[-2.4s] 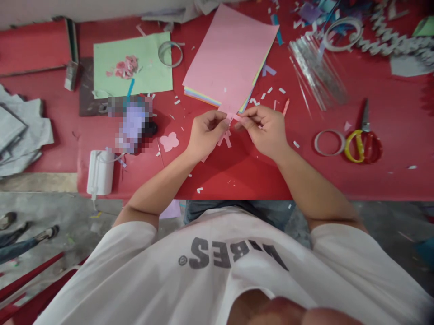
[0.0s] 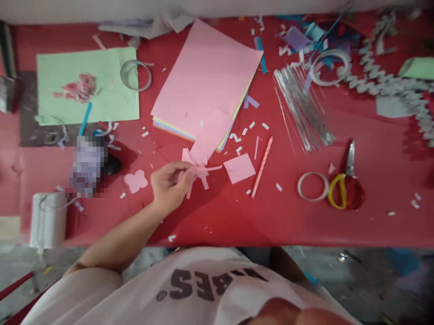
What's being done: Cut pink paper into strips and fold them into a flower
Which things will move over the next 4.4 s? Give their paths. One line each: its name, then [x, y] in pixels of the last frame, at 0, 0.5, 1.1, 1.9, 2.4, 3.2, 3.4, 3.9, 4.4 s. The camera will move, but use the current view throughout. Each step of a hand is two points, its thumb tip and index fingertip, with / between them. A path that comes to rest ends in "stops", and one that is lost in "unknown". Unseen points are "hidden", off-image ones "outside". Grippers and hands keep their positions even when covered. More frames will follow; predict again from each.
L-shaped pink paper strip: [203, 169] [201, 168] [193, 162] [218, 215] [226, 213] [220, 192] [220, 190] [177, 168] [209, 214]
thin white tape roll: [313, 187] [313, 187] [313, 187] [231, 157] [245, 163] [228, 165] [224, 168] [229, 169] [238, 163]
left hand: [194, 169]/[194, 170] [192, 175]/[190, 175] [188, 165]/[188, 164] [214, 231]/[211, 206] [221, 229]/[216, 203] [217, 191]/[213, 189] [216, 190]/[211, 184] [176, 160]/[182, 173] [207, 220]/[199, 204]

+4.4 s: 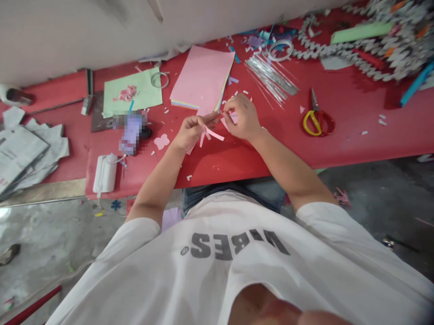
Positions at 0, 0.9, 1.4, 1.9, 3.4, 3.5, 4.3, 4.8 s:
L-shaped pink paper strip: [210, 132] [214, 139] [212, 137] [209, 135] [211, 129] [211, 129] [211, 123] [204, 121]
thin white tape roll: [225, 106] [235, 108] stops
left hand: [208, 128]/[203, 131] [213, 137]/[210, 137] [211, 134]/[207, 135] [206, 131]/[203, 134] [209, 126]/[205, 131] [207, 124]/[203, 128] [213, 122]/[210, 125] [207, 123]/[205, 125]
right hand: [223, 116]/[224, 112] [225, 128]/[225, 124] [224, 123]/[222, 122] [224, 122]/[224, 122] [219, 123]/[212, 106] [220, 127]/[212, 107] [213, 120]/[219, 125] [217, 118]/[224, 123]

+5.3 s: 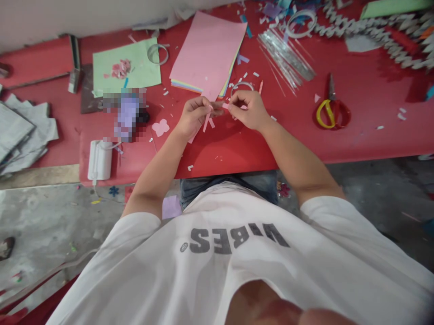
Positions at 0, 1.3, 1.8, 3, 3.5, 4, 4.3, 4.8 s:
L-shaped pink paper strip: [208, 114] [211, 121] [208, 118] [214, 100] [216, 102] [219, 106] stops
left hand: [213, 103]/[208, 110] [219, 115]/[210, 115] [219, 119]/[210, 115] [212, 105]/[213, 98] [216, 104]/[217, 102] [220, 108]/[220, 107] [222, 107]/[220, 108] [223, 109]/[221, 109]
right hand: [221, 107]/[233, 111] [220, 109]/[229, 106] [220, 108]/[227, 105] [225, 106]/[222, 112] [224, 107]/[221, 107] [220, 107]/[220, 106] [220, 103]/[221, 99] [221, 109]/[221, 104]

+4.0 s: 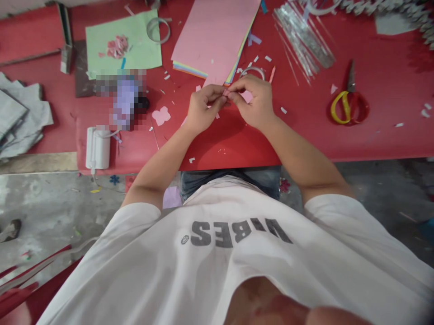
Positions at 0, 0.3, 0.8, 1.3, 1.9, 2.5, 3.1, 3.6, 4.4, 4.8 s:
L-shaped pink paper strip: [226, 93] [227, 94] [228, 96] [227, 95] [227, 96] [228, 95] [226, 89] [222, 84] [201, 85] [199, 88]
left hand: [226, 95]/[226, 94] [229, 95]/[226, 96] [230, 97]/[227, 96] [231, 96]/[228, 97] [231, 97]/[228, 99] [230, 92]/[226, 98] [223, 82]/[219, 91] [211, 79]/[211, 88] [201, 70]/[200, 80] [198, 70]/[194, 75]
right hand: [227, 94]/[227, 93] [227, 89]/[228, 85] [228, 97]/[228, 91] [228, 95]/[227, 94] [226, 94]/[227, 97] [223, 97]/[227, 94] [228, 87]/[235, 78] [232, 83]/[236, 76] [245, 75]/[245, 75] [244, 72]/[247, 75]

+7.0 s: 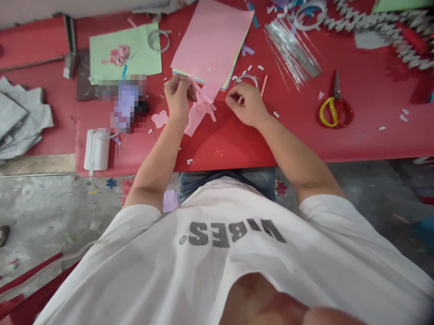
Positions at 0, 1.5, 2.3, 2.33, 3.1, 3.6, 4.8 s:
L-shaped pink paper strip: [197, 89] [206, 99] [223, 121] [223, 122] [223, 130] stops
thin white tape roll: [247, 87] [247, 87] [247, 87] [247, 87] [247, 87] [247, 87] [231, 78]
left hand: [179, 67]/[189, 88] [200, 74]/[197, 94] [222, 117]/[219, 116] [222, 119]/[220, 117] [221, 96]/[214, 97] [212, 93]/[209, 94] [215, 91]/[198, 105]
right hand: [223, 99]/[227, 101] [221, 97]/[226, 78] [247, 74]/[252, 48] [247, 73]/[251, 50] [216, 109]/[218, 81] [216, 114]/[217, 100] [237, 89]/[230, 88]

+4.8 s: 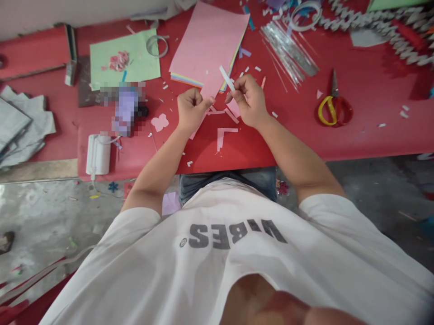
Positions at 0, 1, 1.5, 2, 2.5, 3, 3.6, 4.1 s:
thin white tape roll: [228, 80] [240, 75] [241, 74] [227, 87] [236, 84] [227, 87] [242, 87] [243, 88]
left hand: [212, 94]/[196, 108] [228, 118]/[228, 98] [230, 116]/[228, 95] [224, 99]/[214, 89] [229, 109]/[225, 97] [216, 95]/[216, 104] [193, 81]/[194, 86] [219, 115]/[227, 96]
right hand: [234, 91]/[228, 91] [231, 93]/[224, 85] [230, 92]/[224, 94] [218, 102]/[218, 103] [224, 97]/[224, 98] [216, 105]/[219, 106] [230, 90]/[241, 89] [231, 101]/[234, 96]

